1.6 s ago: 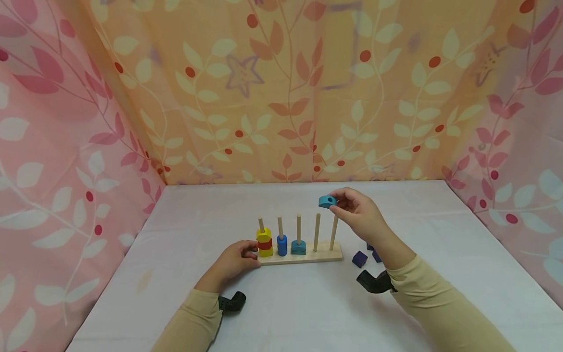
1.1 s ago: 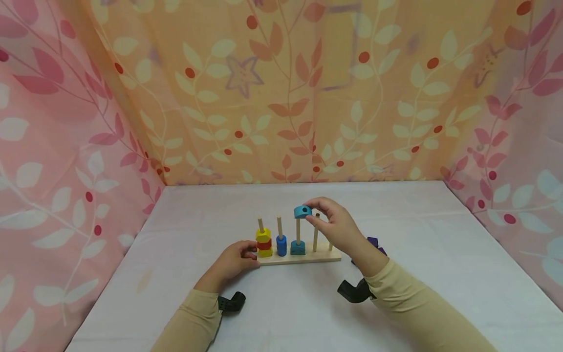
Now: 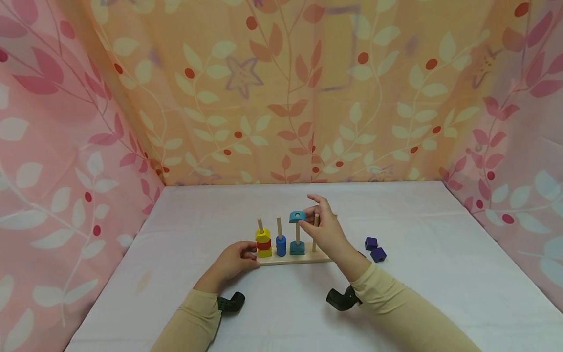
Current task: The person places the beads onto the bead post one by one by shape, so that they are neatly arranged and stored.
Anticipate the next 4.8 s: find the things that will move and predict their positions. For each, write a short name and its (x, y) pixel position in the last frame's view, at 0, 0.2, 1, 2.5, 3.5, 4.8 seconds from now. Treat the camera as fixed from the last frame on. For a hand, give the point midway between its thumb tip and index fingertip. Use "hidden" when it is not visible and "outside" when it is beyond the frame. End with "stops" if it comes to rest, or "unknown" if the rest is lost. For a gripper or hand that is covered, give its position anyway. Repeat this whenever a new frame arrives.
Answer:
teal wooden bead: (297, 217) (297, 219) (297, 236) stops
purple square bead: (359, 258) (359, 258) (359, 258) (359, 258) (359, 258) (354, 244)
right hand: (302, 209) (303, 212) (300, 237) (318, 235) (355, 253) (353, 247)

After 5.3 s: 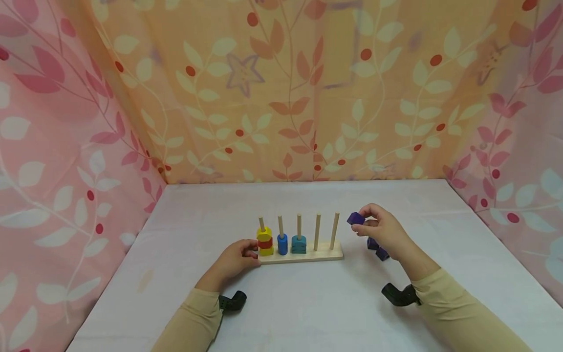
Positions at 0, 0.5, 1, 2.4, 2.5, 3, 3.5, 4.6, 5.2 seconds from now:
purple square bead: (355, 219) (355, 207) (341, 202) (319, 219) (318, 221) (316, 239) (316, 246) stops
right hand: (354, 223) (354, 211) (341, 204) (319, 220) (318, 223) (317, 240) (319, 247) (372, 240) (383, 255)

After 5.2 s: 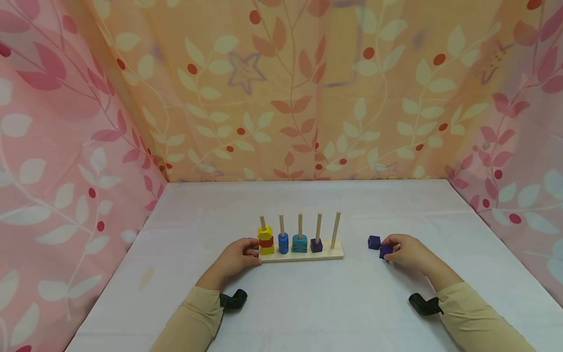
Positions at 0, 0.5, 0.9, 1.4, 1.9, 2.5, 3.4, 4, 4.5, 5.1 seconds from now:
purple square bead: (386, 251) (384, 243) (372, 224) (352, 204) (330, 207) (323, 209) (318, 229) (317, 238) stops
right hand: (384, 255) (381, 246) (371, 223) (352, 204) (332, 209) (325, 211) (319, 230) (319, 240) (321, 237) (352, 227)

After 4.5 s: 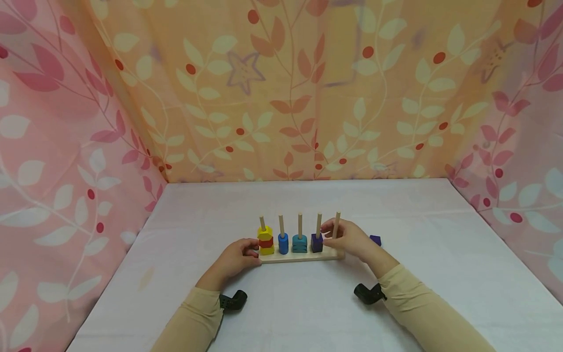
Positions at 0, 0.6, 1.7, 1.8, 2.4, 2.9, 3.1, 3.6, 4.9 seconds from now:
purple square bead: (376, 240) (376, 240) (374, 242) (374, 242) (376, 247) (372, 238) (366, 231) (352, 205) (320, 209)
right hand: (321, 237) (352, 227) (374, 242) (374, 243) (374, 247) (371, 238) (367, 231) (352, 204) (320, 209)

